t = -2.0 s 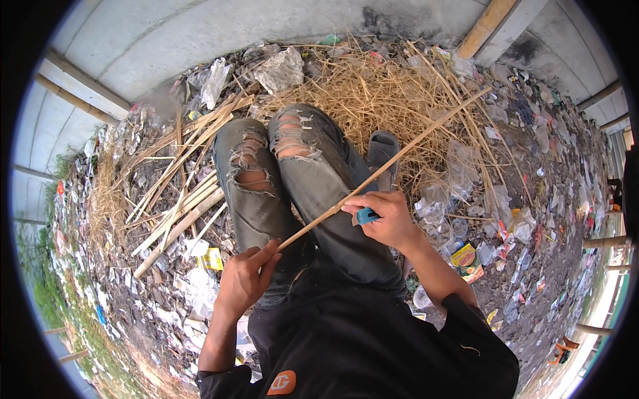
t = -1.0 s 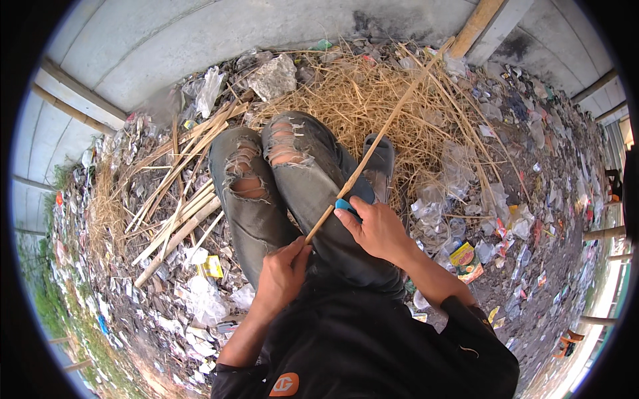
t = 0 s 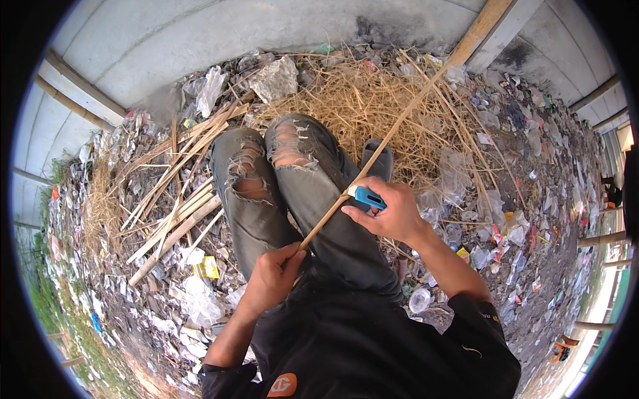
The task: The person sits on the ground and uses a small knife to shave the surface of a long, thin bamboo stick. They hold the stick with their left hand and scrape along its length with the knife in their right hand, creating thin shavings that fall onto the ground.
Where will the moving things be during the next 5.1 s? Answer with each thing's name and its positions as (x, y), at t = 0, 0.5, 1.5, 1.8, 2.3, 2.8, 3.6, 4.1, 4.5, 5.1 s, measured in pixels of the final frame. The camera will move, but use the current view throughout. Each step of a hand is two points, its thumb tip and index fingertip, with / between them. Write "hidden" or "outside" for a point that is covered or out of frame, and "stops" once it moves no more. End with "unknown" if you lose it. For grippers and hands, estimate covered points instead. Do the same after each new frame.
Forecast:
long thin bamboo stick: (367, 166) (374, 164) (381, 166) (387, 168) (369, 177) (367, 172) (361, 176) (361, 181) stops
blue utility knife: (368, 198) (374, 187) (344, 208) (348, 199) (428, 145) (412, 153) (350, 201) (413, 154) (442, 151) (438, 150)
left hand: (301, 254)/(303, 251) (299, 256)/(297, 244) (291, 255)/(290, 241) (288, 254)/(288, 238) (289, 258)/(287, 244) (277, 266)/(277, 252) (257, 279)/(257, 269) (249, 280)/(250, 272) (248, 280)/(248, 275) (243, 277)/(242, 270)
right hand: (348, 205)/(356, 191) (352, 186)/(354, 196) (345, 213)/(360, 205) (342, 207)/(361, 208) (408, 144)/(417, 152) (404, 156)/(411, 170) (346, 202)/(363, 205) (403, 153)/(414, 162) (427, 149)/(431, 159) (421, 136)/(417, 144)

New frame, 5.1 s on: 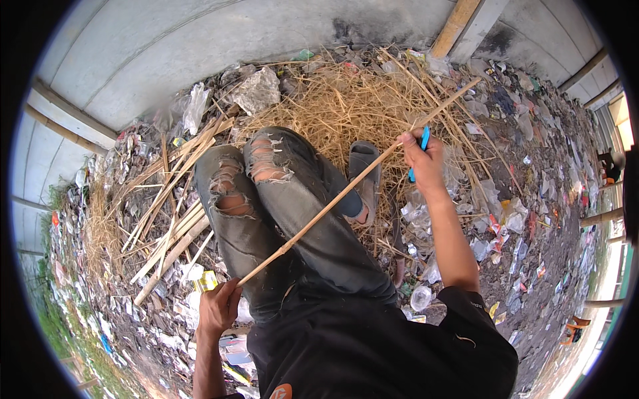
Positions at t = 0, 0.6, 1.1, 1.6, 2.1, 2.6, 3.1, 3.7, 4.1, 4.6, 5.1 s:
long thin bamboo stick: (346, 191) (344, 191) (335, 209) (330, 210) stops
blue utility knife: (421, 148) (415, 158) (367, 192) (334, 220) (358, 179) (370, 167) (386, 162) (400, 178) (405, 152) (407, 154) (379, 176)
left hand: (238, 290)/(237, 283) (235, 294)/(234, 287) (256, 290)/(250, 276) (290, 266)/(288, 250) (286, 266)/(284, 252) (279, 272)/(277, 255) (276, 272)/(276, 255) (275, 271)/(275, 254) (274, 270)/(274, 252) (272, 271)/(275, 253) (300, 257)/(294, 233)
right hand: (402, 135)/(399, 143) (397, 142)/(402, 142) (340, 198)/(356, 194) (331, 225)/(345, 220) (349, 185)/(358, 187) (361, 176)/(370, 180) (381, 163)/(391, 167) (389, 176)/(395, 161) (389, 151)/(393, 150) (397, 148)/(400, 156) (355, 182)/(360, 181)

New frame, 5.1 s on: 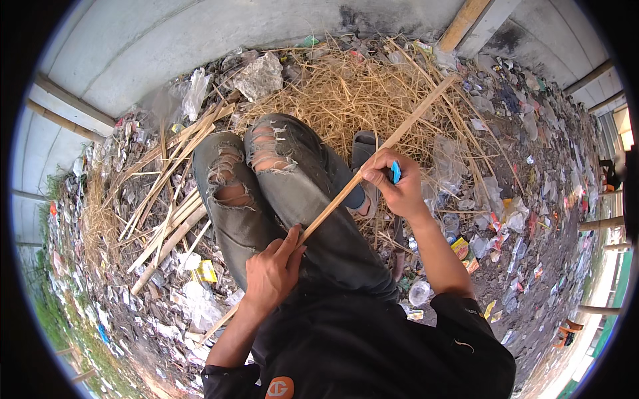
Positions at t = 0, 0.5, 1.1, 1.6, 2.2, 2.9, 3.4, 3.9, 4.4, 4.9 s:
long thin bamboo stick: (333, 204) (336, 209) (335, 197) (333, 199) (330, 189) (325, 201) (325, 197) (324, 205) (324, 213) (318, 213)
blue utility knife: (395, 173) (404, 227) (390, 266) stops
machete with long dark blade: (398, 233) (398, 233) (398, 233) (404, 239) (460, 187) (355, 129) (322, 137) (288, 194) (420, 109) (428, 108)
left hand: (301, 250)/(296, 225) (301, 250)/(297, 231) (302, 245)/(301, 231) (307, 239)/(303, 229) (309, 227)/(302, 226) (306, 232)/(300, 230) (301, 232)/(296, 230) (282, 255)/(277, 248) (273, 267)/(268, 262) (279, 256)/(277, 259)
right hand: (362, 174)/(367, 174) (392, 214)/(393, 216) (394, 255)/(408, 241) (424, 258)/(432, 250) (451, 222)/(452, 225) (385, 179)/(399, 181) (367, 194)/(382, 194) (359, 209)/(378, 200) (432, 153)/(438, 173) (425, 140)/(430, 160)

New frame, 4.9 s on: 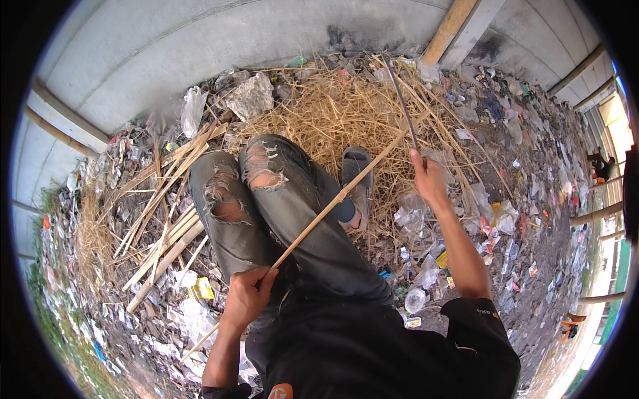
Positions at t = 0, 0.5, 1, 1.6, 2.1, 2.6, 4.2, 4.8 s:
long thin bamboo stick: (310, 226) (315, 208) (322, 204) (316, 207) (317, 208) (328, 198) (316, 183) (305, 185)
machete with long dark blade: (408, 122) (310, 167) (288, 222) (313, 172) (357, 128) (307, 166) (311, 134) (314, 125)
left hand: (276, 268)/(273, 271) (282, 260)/(284, 267) (289, 260)/(290, 265) (280, 265)/(281, 270) (290, 253)/(293, 263) (296, 242)/(299, 258) (281, 248)/(278, 244) (266, 250)/(263, 247)
right hand: (409, 153)/(415, 172) (348, 207)/(365, 210) (345, 224)/(366, 219) (353, 204)/(372, 203) (370, 174)/(380, 182) (350, 207)/(362, 212) (352, 185)/(370, 192) (354, 168)/(372, 175)

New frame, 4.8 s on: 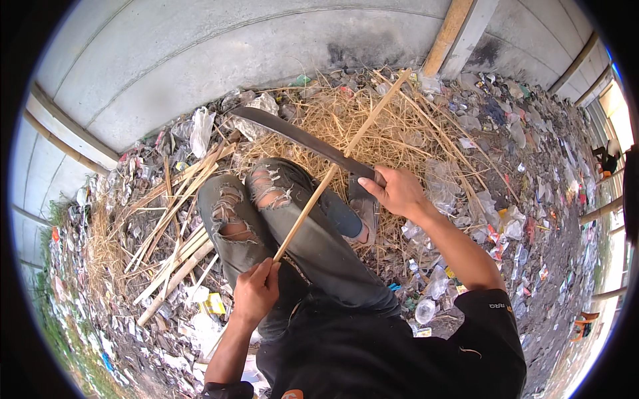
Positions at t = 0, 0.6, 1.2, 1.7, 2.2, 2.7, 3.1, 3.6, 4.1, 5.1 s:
long thin bamboo stick: (310, 203) (312, 200) (320, 203) (321, 203) (340, 200) (364, 200) (356, 203) (335, 203) stops
blue utility knife: (393, 287) (393, 287) (393, 287) (393, 287) (393, 287) (393, 287) (393, 287) (393, 287) (393, 287) (379, 221)
machete with long dark blade: (315, 146) (295, 168) (303, 188) (478, 123) (454, 179) (413, 192) stops
left hand: (276, 266)/(272, 263) (266, 275)/(263, 271) (257, 284)/(257, 282) (247, 305)/(250, 306) (261, 301)/(265, 305) (280, 297)/(285, 311) (301, 292)/(303, 296) (312, 255)/(312, 256) stops
right hand: (356, 184)/(374, 190) (358, 188)/(379, 193) (365, 205)/(385, 203) (474, 139)/(468, 159) (447, 195)/(450, 203) (383, 189)/(371, 179) (366, 195)/(362, 190) (383, 253)/(394, 250) (385, 297)/(383, 286) (387, 217)/(374, 232)

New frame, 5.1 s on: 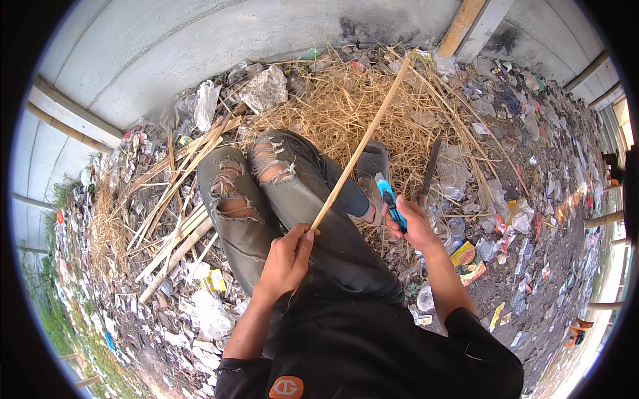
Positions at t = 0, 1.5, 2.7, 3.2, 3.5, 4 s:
long thin bamboo stick: (342, 180) (318, 217) (299, 236) (291, 237) (289, 235) (289, 231)
blue utility knife: (390, 202) (342, 213) (408, 134) (427, 139) (405, 143) (425, 118)
left hand: (313, 234)/(314, 235) (305, 244)/(294, 245) (276, 265)/(268, 270) (265, 263)/(258, 265) (263, 262)/(255, 264) (261, 258)/(249, 260)
right hand: (399, 198)/(384, 213) (332, 219)/(359, 223) (396, 135)/(412, 143) (411, 159)/(424, 153) (393, 151)/(398, 138) (407, 119)/(405, 129)

